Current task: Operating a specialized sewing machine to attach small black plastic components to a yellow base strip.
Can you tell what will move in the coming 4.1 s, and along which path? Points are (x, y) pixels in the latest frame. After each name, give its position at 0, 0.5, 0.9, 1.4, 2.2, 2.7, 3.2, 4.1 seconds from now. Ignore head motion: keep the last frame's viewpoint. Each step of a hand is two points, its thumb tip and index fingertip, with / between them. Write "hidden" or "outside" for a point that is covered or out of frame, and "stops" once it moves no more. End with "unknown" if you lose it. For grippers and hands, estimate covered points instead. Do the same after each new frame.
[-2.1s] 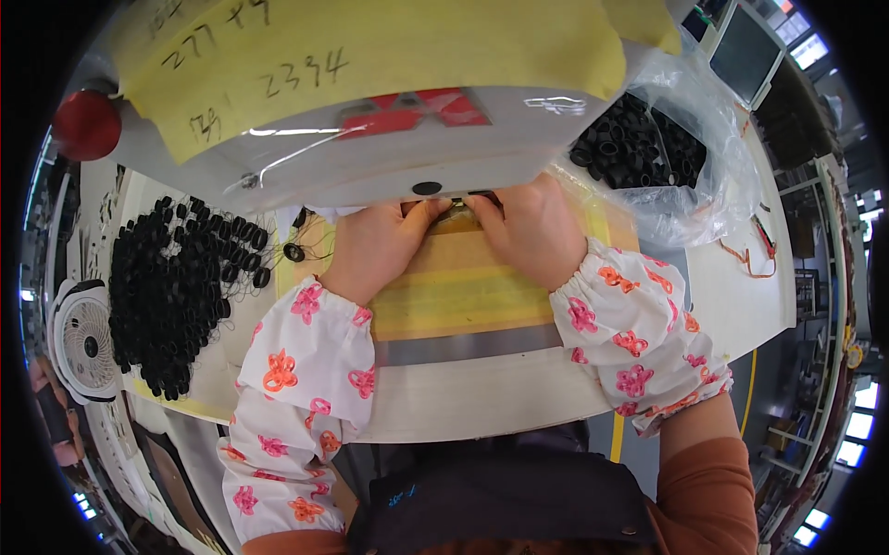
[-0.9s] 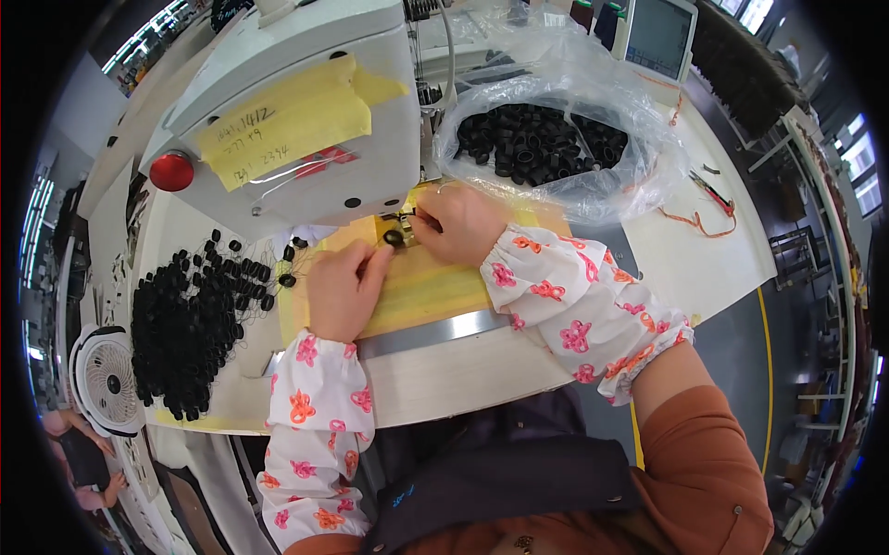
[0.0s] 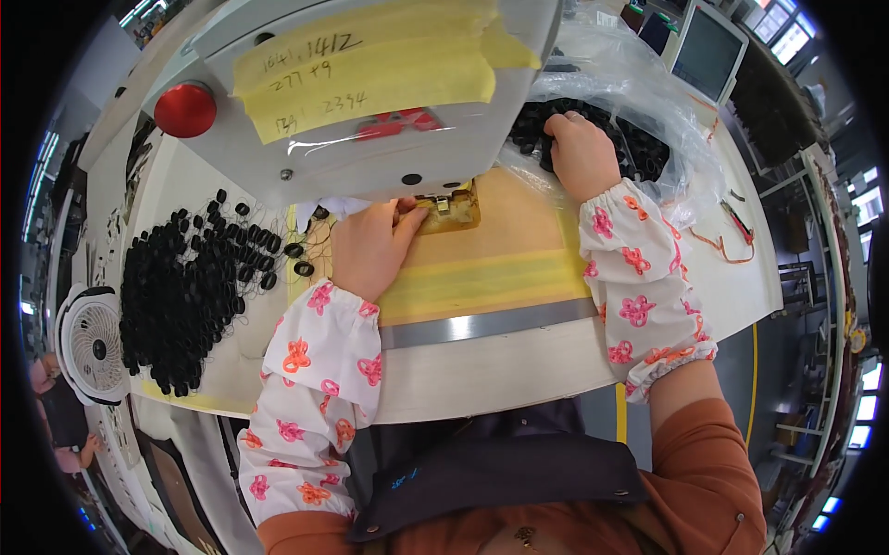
small black loop: hidden hidden (527, 144) (495, 170) (431, 228) (431, 227) (441, 219) (442, 202)
left hand: (417, 210)/(402, 207) (415, 207)/(408, 204) (418, 212)/(414, 209) (430, 216)/(424, 214) (435, 236)/(434, 225) (439, 237)/(433, 228) (433, 230)/(427, 219) (433, 212)/(421, 207)
right hand: (560, 141)/(553, 131) (556, 134)/(548, 124) (530, 151)/(529, 138) (495, 172)/(500, 158) (454, 238)/(445, 219) (455, 237)/(444, 226) (454, 229)/(453, 206) (458, 204)/(463, 196)

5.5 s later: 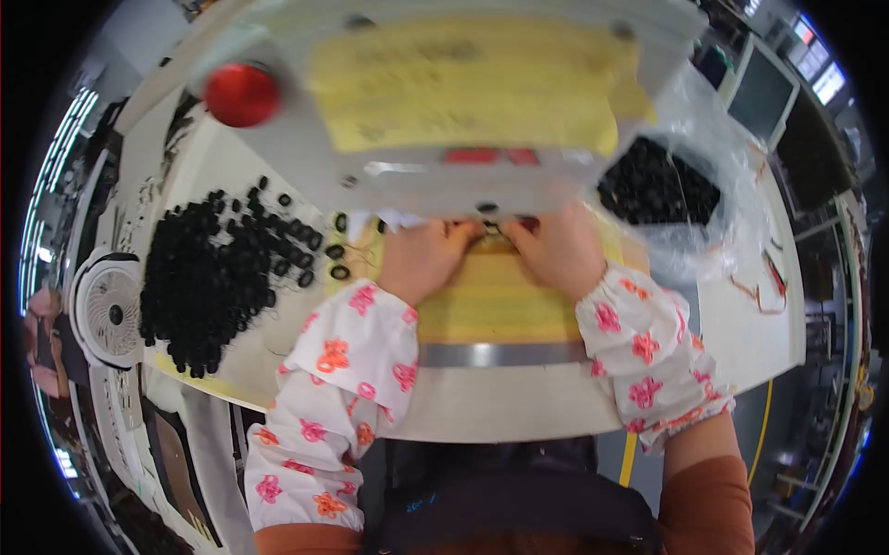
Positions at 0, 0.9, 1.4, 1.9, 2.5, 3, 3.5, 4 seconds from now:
small black loop: hidden hidden hidden (520, 247) (511, 240) (518, 236) (499, 241) (499, 239)
left hand: (478, 231)/(466, 226) (522, 271)/(511, 272) (517, 248)/(515, 245) (503, 261)/(502, 252) (500, 256)/(498, 241) (503, 253)/(497, 241) (488, 254)/(481, 246) (492, 244)/(476, 246)
right hand: (510, 221)/(520, 216) (531, 230)/(536, 228) (513, 312)/(517, 300) (527, 249)/(529, 237) (523, 241)/(530, 234) (528, 242)/(536, 238) (513, 246)/(518, 241) (517, 244)/(523, 238)

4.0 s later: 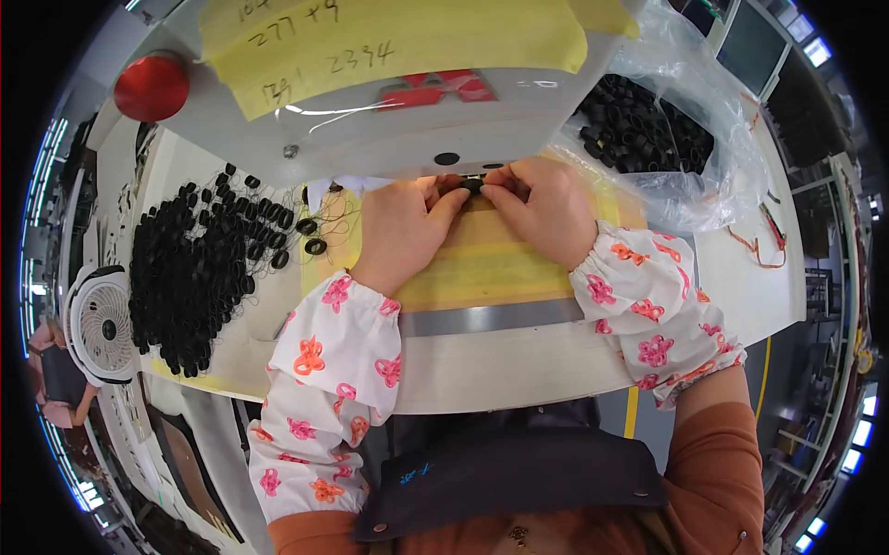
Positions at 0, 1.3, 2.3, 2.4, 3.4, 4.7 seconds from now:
small black loop: (471, 185) (470, 177) (475, 167) (476, 162) hidden hidden
left hand: (464, 191)/(447, 196) (461, 177)/(440, 182) (461, 183)/(448, 182) (459, 188)/(446, 185) (430, 181)/(419, 155) (431, 183)/(433, 181)
right hand: (490, 189)/(497, 182) (491, 176)/(504, 173) (494, 173)/(504, 168) (496, 171)/(506, 165) (595, 119)/(577, 96) (478, 205)/(475, 185)

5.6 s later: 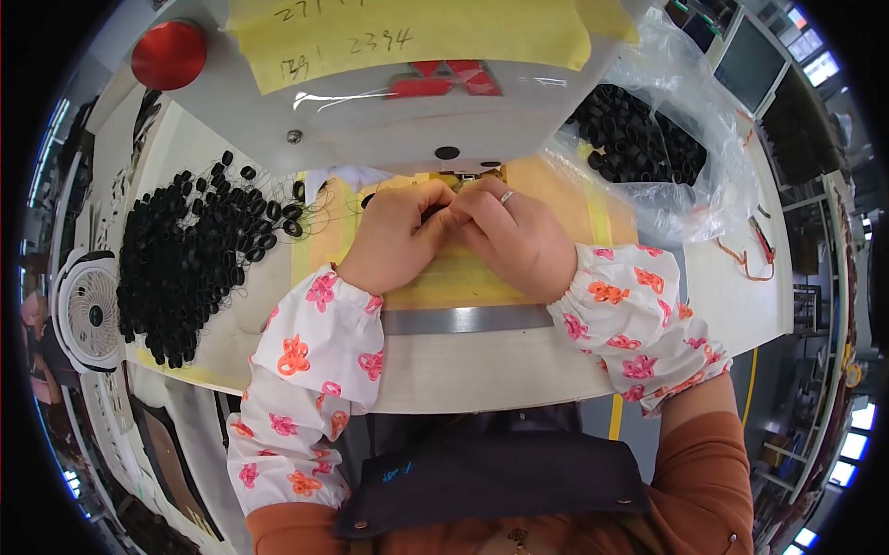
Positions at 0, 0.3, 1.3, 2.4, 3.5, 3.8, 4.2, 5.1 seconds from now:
small black loop: (447, 207) (467, 198) (467, 183) (469, 174) hidden hidden hidden hidden
left hand: (461, 212)/(451, 213) (461, 209)/(455, 200) (457, 185)/(449, 183) (458, 182)/(440, 183) (476, 198)/(480, 193) (482, 197)/(459, 209) (464, 189)/(457, 191) (470, 210)/(466, 194)
right hand: (474, 228)/(462, 204) (478, 211)/(486, 187) (494, 183)/(499, 182) (487, 176)/(496, 172) (481, 249)/(481, 241) (506, 232)/(503, 218) (504, 206)/(500, 191) (489, 199)/(499, 194)

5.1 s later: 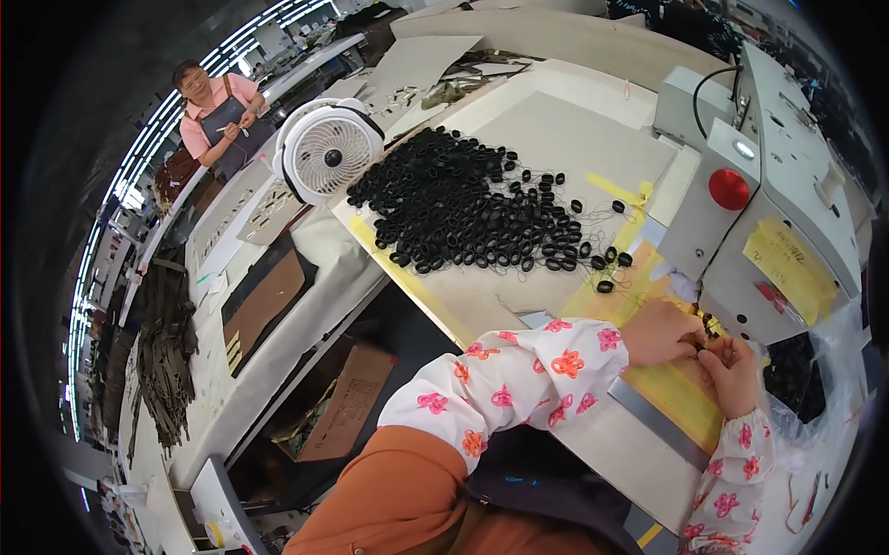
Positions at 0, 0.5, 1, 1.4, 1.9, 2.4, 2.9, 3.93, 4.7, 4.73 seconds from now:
small black loop: (700, 348) (706, 340) (710, 342) (711, 336) (710, 338) (704, 338) (716, 332) (645, 296) stops
bunch of threaded black loops: (564, 240) (564, 240) (564, 240) (564, 240) (564, 240) (564, 240) (571, 239) (583, 237) stops
left hand: (690, 353)/(694, 342) (692, 342)/(687, 331) (694, 339)/(685, 332) (695, 332)/(691, 327) (694, 332)/(689, 327) (690, 330)/(682, 327) (701, 326)/(686, 322) (622, 276)/(620, 242) (610, 263)/(610, 243) (608, 260)/(608, 241)
right hand: (702, 355)/(708, 356) (709, 349)/(713, 347) (707, 351)/(713, 352) (711, 346)/(716, 349) (712, 347)/(717, 351) (707, 344)/(711, 348) (713, 336)/(717, 339) (739, 337)/(741, 347) (724, 373)/(728, 386) (722, 372)/(727, 385)

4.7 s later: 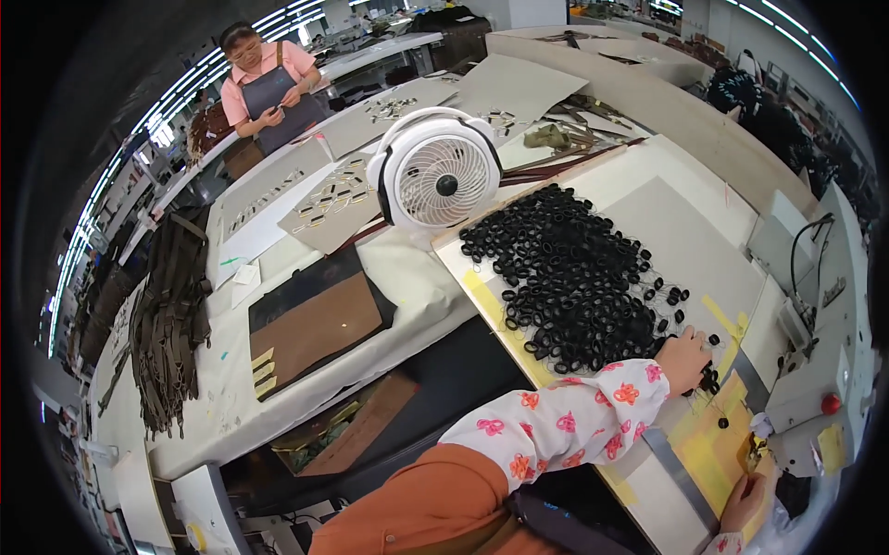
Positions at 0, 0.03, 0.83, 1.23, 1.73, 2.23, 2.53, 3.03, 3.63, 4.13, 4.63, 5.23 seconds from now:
bunch of threaded black loops: (681, 352) (681, 352) (640, 281) (648, 287) stops
left hand: (697, 376)/(701, 358) (696, 374)/(701, 357) (643, 275)/(648, 255) (678, 355)/(679, 333) (729, 444)/(734, 435) (738, 441)/(734, 440) (738, 449)/(737, 442) (737, 444)/(736, 434) (733, 442)/(734, 432) (736, 443)/(738, 437) (732, 447)/(737, 442) (737, 434)/(741, 436)
right hand: (749, 476)/(748, 485) (747, 474)/(747, 484) (731, 484)/(732, 487) (718, 486)/(722, 485) (730, 487)/(733, 486) (784, 448)/(789, 437) (794, 435)/(800, 420) (782, 449)/(796, 435) (783, 459)/(793, 447) (783, 460)/(792, 447) (792, 460)/(800, 448) (745, 464)/(751, 453)

